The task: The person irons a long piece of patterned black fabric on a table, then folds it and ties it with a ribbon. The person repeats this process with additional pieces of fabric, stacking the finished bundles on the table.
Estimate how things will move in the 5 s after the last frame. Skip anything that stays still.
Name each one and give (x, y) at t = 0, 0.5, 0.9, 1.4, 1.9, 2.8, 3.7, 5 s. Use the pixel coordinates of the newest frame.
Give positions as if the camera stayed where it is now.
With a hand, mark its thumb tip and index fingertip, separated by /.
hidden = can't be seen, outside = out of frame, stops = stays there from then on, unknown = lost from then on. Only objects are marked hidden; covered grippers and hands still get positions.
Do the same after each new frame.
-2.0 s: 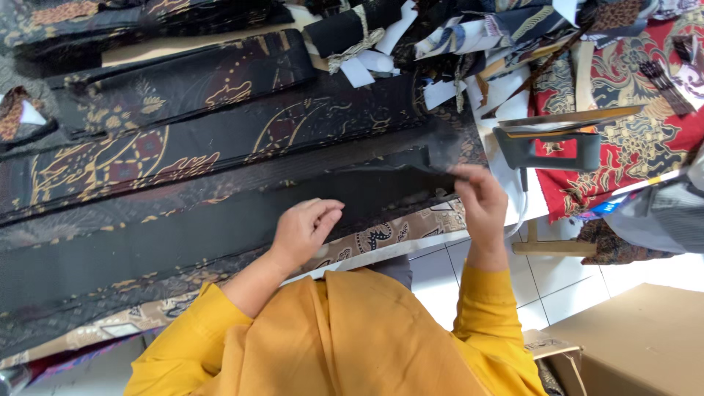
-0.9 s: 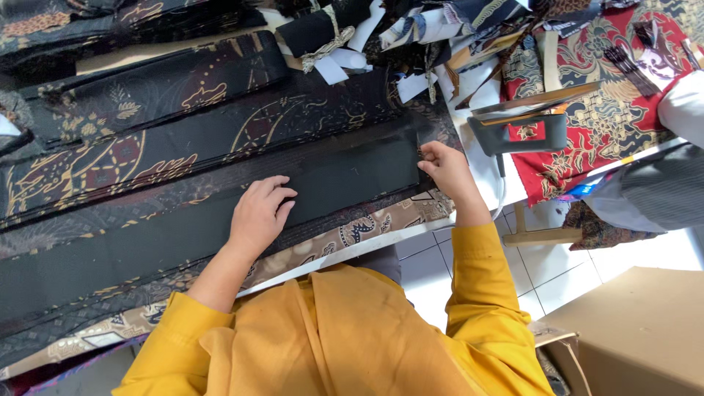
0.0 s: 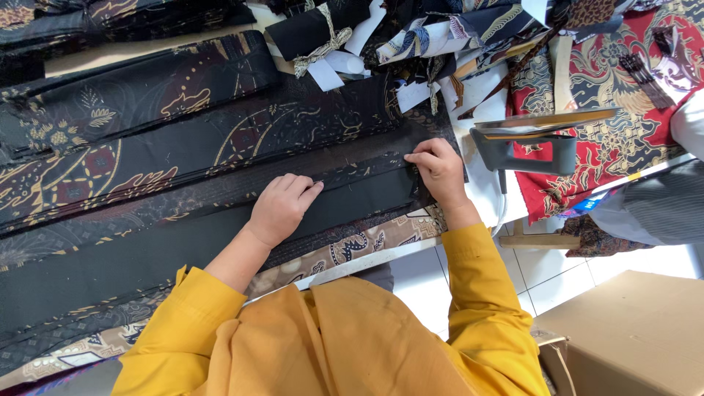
long black patterned fabric strip: (204, 233) (201, 239) (180, 255) (180, 266) (184, 261) (194, 239) (234, 180) (225, 222)
left hand: (308, 197)/(320, 184) (306, 200)/(318, 180) (296, 221)/(310, 197) (295, 197)/(291, 184) (298, 200)/(299, 187) (308, 209)/(313, 194) (237, 150)/(244, 139) (344, 210)/(380, 178)
right hand: (413, 159)/(409, 156) (416, 169)/(403, 155) (407, 163)/(412, 157) (413, 161)/(415, 158) (423, 166)/(421, 164) (427, 162)/(422, 155) (441, 104)/(442, 105) (412, 199)/(428, 164)

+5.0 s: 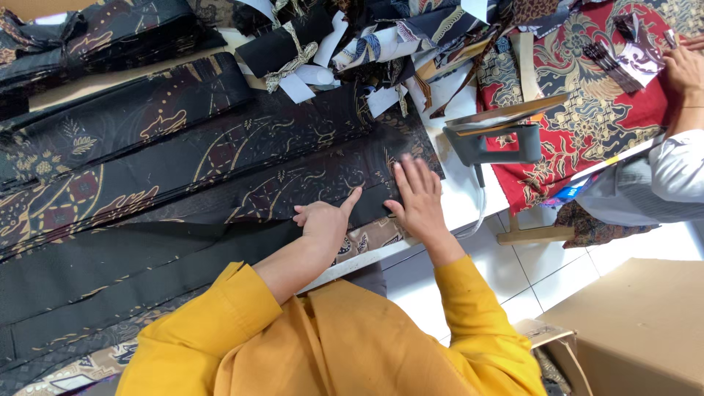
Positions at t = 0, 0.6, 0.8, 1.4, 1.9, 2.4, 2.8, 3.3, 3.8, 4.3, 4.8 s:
grey clothes iron: (500, 132) (434, 166) (412, 172) (342, 194) (390, 173) (524, 129) stops
long black patterned fabric strip: (198, 233) (193, 234) (177, 239) (177, 239) (177, 239) (180, 230) (168, 243) (214, 245) (194, 248) (199, 248) (195, 256)
left hand: (325, 217)/(358, 183) (328, 217)/(360, 187) (317, 221)/(321, 200) (270, 227)/(268, 220) (272, 220)/(275, 213) (281, 186)/(278, 182) (273, 199)/(267, 189) (29, 292)/(9, 282) outside (130, 238)/(113, 230) (239, 231)/(244, 212)
right hand: (389, 202)/(400, 166) (409, 174)/(440, 159) (383, 181)/(407, 168) (312, 209)/(332, 193) (370, 178)/(396, 164) (588, 143)/(601, 129) (382, 167)/(382, 160) (423, 158)/(426, 153) (422, 153)/(425, 148) (327, 192)/(319, 162) (307, 224)/(293, 193)

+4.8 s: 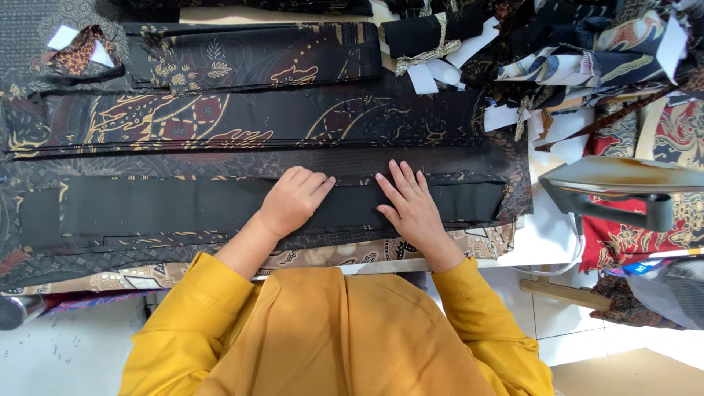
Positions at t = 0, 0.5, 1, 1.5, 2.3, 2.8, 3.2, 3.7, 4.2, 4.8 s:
grey clothes iron: (618, 189) (618, 189) (563, 153) (409, 186) (321, 181) (281, 181) (242, 182) (200, 181) (158, 184) (106, 182)
long black patterned fabric strip: (269, 206) (266, 208) (266, 209) (276, 205) (277, 205) (265, 209) (265, 206) (265, 204) (264, 201) (259, 190)
left hand: (320, 195)/(331, 178) (319, 212)/(323, 181) (320, 213)/(327, 181) (284, 201)/(301, 181) (233, 202)/(244, 187) (186, 205)/(195, 191) (148, 206)/(159, 188) (90, 204)/(98, 187) (52, 204)/(56, 190) (20, 199)/(22, 189)
right hand: (379, 208)/(378, 175) (509, 199)/(559, 197) (550, 170)/(578, 177) (376, 191)/(410, 175) (298, 191)/(325, 170) (258, 189)/(284, 168) (221, 192)/(246, 168) (182, 193)/(203, 164) (137, 193)/(155, 162) (87, 192)/(103, 157)

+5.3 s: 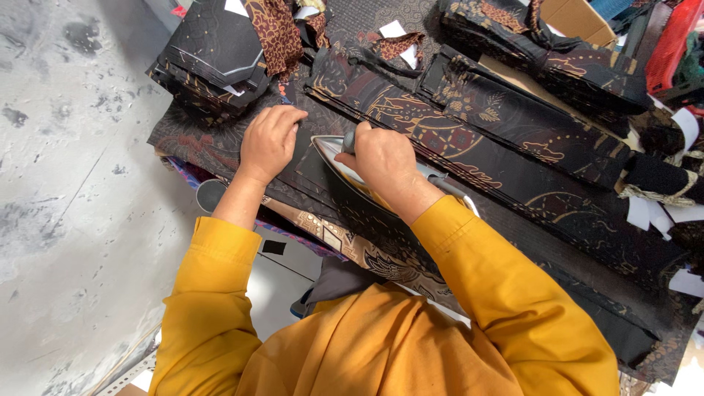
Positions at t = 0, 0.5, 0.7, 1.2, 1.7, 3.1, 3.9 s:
grey clothes iron: (371, 168) (502, 286) (686, 354) outside stops
long black patterned fabric strip: (424, 225) (424, 225) (424, 225) (436, 238) (448, 247) (473, 169) (469, 173)
left hand: (293, 127)/(300, 115) (298, 127)/(295, 121) (355, 176)/(359, 169) (446, 222)/(449, 218) (410, 206)/(412, 203) (332, 89)/(311, 47) (352, 116)/(365, 108)
right hand: (336, 160)/(368, 148) (519, 280)/(546, 274) outside outside (658, 368)/(667, 370) (640, 275)/(648, 273) (629, 287)/(631, 281)

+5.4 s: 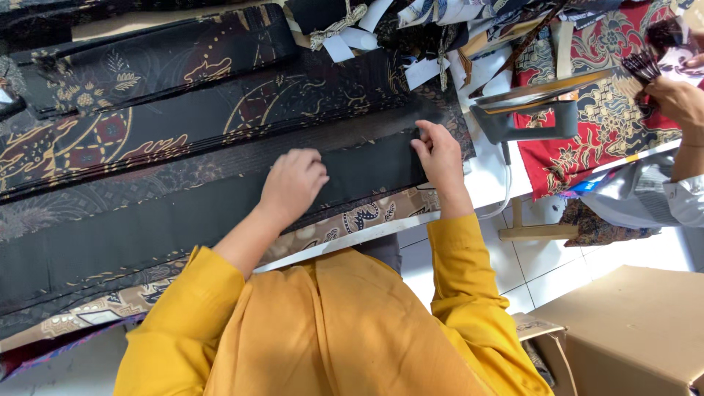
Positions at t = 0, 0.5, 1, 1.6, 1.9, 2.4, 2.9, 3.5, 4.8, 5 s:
left hand: (325, 180)/(321, 172) (327, 169)/(322, 160) (328, 171)/(327, 165) (330, 183)/(337, 176) (331, 181)/(338, 169) (328, 180)/(337, 165) (324, 179)/(342, 158) (322, 180)/(336, 162) (313, 177)/(326, 158) (304, 183)/(316, 160)
right hand: (414, 144)/(420, 125) (421, 150)/(422, 145) (411, 171)/(412, 165) (410, 149)/(422, 137) (430, 142)/(434, 137) (410, 167)/(421, 152) (408, 168)/(425, 156) (355, 184)/(360, 147) (407, 150)/(400, 130) (404, 158)/(401, 134)

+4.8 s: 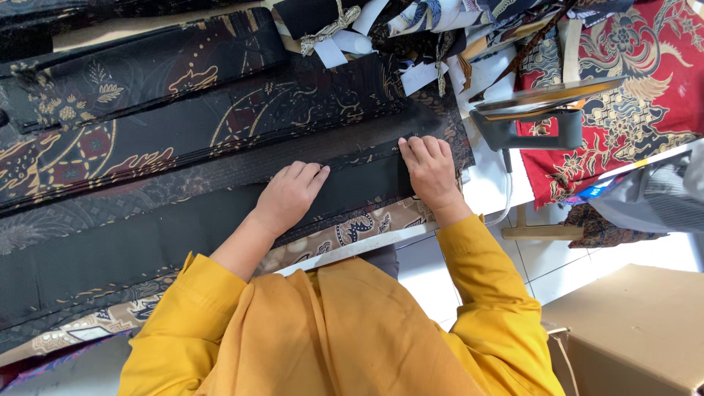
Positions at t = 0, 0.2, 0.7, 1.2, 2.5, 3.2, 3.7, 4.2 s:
grey clothes iron: (537, 114) (537, 114) (537, 114) (537, 114) (465, 150) (376, 156) (384, 152) (377, 157)
long black patterned fabric strip: (196, 225) (192, 226) (192, 231) (197, 231) (208, 233) (192, 239) (211, 236) (199, 239)
left hand: (312, 188)/(325, 168) (302, 193)/(314, 171) (281, 205)/(294, 181) (298, 209)/(307, 181) (339, 184)/(378, 155) (236, 208)/(243, 194) (205, 225)/(216, 207) (202, 225)/(209, 205)
right hand: (409, 158)/(401, 138) (406, 167)/(402, 142) (385, 184)/(399, 148) (388, 182)/(403, 148) (433, 147)/(463, 136) (349, 168)/(361, 139) (287, 242)/(281, 195) (357, 169)/(381, 141)

